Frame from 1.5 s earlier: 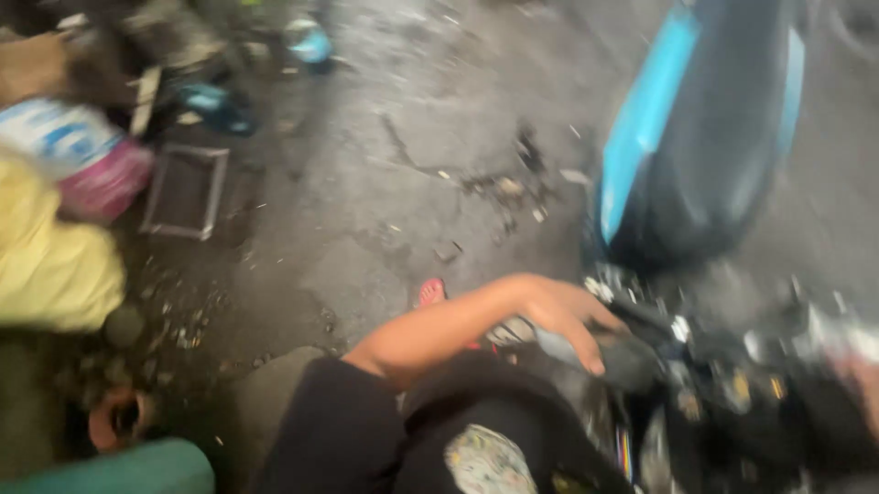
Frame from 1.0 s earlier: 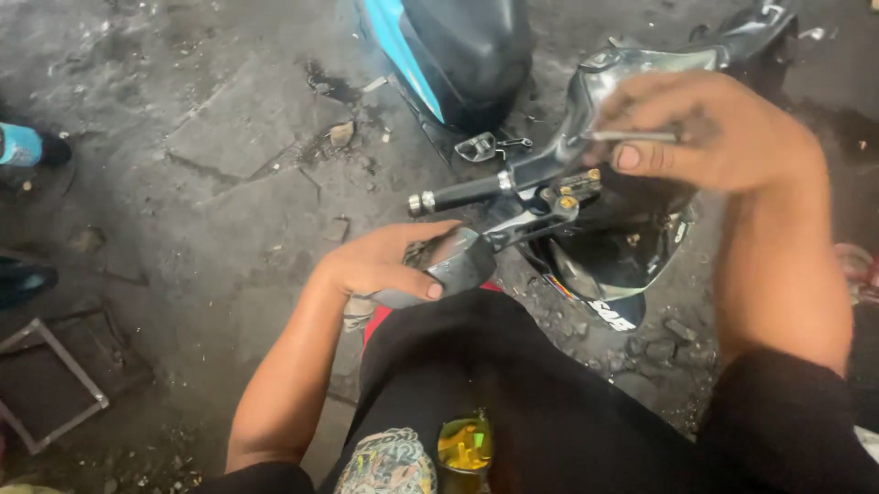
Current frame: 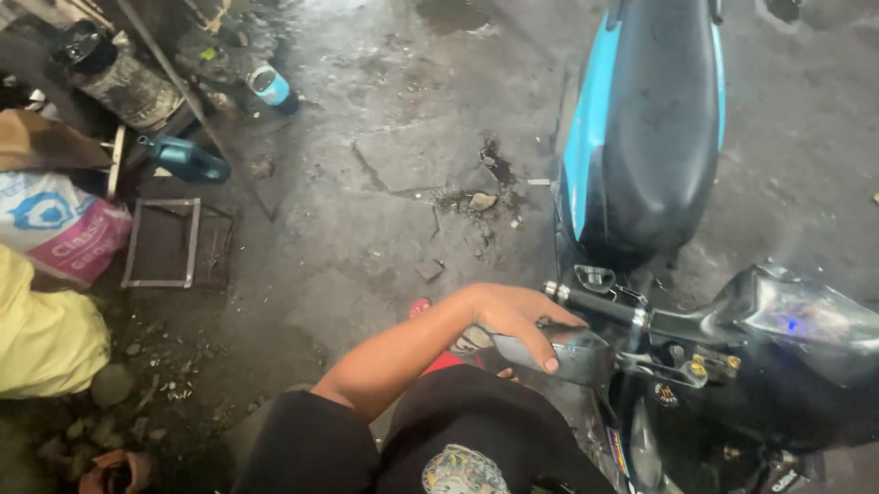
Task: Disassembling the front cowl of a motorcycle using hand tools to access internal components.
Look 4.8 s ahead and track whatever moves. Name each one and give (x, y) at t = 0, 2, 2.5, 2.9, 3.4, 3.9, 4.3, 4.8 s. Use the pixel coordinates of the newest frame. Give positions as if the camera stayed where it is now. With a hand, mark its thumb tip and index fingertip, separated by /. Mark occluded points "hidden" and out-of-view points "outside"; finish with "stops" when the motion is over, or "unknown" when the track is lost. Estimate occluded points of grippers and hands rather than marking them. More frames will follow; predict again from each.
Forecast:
L-shaped metal hex key: hidden hidden (758, 363) (701, 379) (752, 390) (761, 365) (756, 351) (752, 331)
striped beige rag: (474, 340) (511, 325) (510, 324) (521, 322) (540, 314) (544, 311) (568, 312) (581, 304)
left hand: (558, 375)/(586, 333) (621, 327)/(617, 333) (615, 313)/(612, 325) (624, 322)/(593, 336) (636, 325)/(635, 345) (640, 325)/(639, 334) (669, 350)/(624, 351) (670, 359)/(641, 373)

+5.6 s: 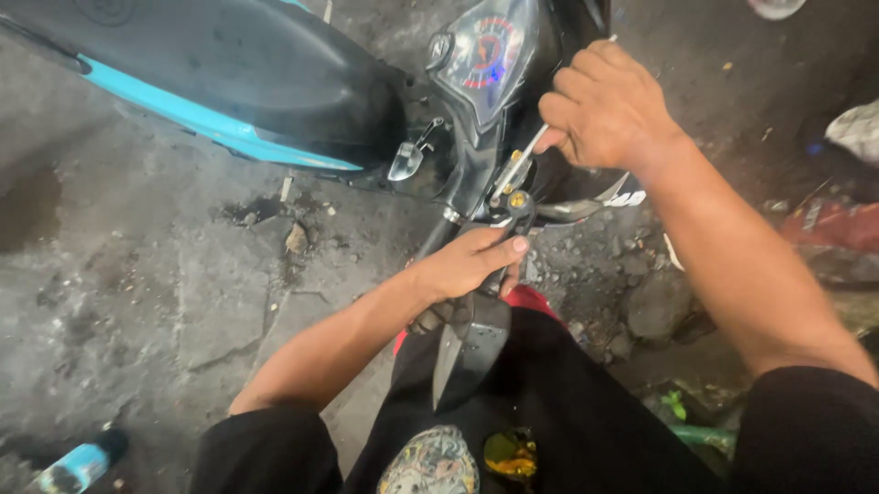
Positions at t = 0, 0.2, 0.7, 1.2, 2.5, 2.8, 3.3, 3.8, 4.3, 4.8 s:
L-shaped metal hex key: (522, 162) (518, 159) (521, 165) (520, 152) (718, 357) (681, 383) (655, 423) (731, 340) (749, 311) (808, 262)
black motorcycle side mirror: (470, 343) (466, 339) (460, 339) (462, 344) (457, 333) (449, 332) stops
striped beige rag: (433, 317) (442, 298) hidden hidden (422, 426) (406, 427) outside (525, 275) (636, 260) (569, 97)
left hand: (528, 242)/(507, 288) (539, 235)/(509, 269) (532, 219)/(501, 250) (468, 224)/(467, 245) (460, 327)/(474, 327) (407, 331)/(462, 350) (422, 448)/(418, 457) (525, 305)/(511, 306) (625, 279)/(615, 265) (598, 106)/(590, 114)
right hand: (532, 140)/(567, 116) (528, 144)/(563, 116) (543, 145)/(579, 135) (521, 164)/(574, 119) (696, 366)/(690, 387) (663, 394)/(663, 421) (650, 463)/(669, 462) (721, 360)/(729, 365) (745, 331)/(748, 342) unknown

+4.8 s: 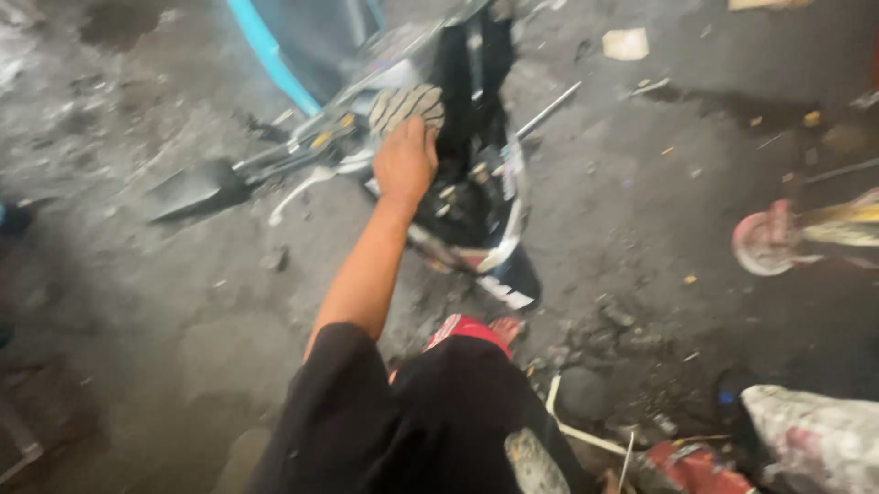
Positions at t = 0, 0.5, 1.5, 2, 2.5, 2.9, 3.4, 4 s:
L-shaped metal hex key: (606, 443) (680, 432) (760, 178) (733, 95) outside (478, 29) (432, 126) (408, 152)
striped beige rag: (407, 107) (521, 120) (614, 199) hidden hidden hidden hidden hidden
left hand: (428, 132)/(419, 132) (531, 143)/(525, 136) (610, 170)/(591, 187) (457, 31)/(445, 29) outside/(432, 18) (418, 30)/(423, 39) (503, 146)/(509, 155) (513, 162)/(507, 171)

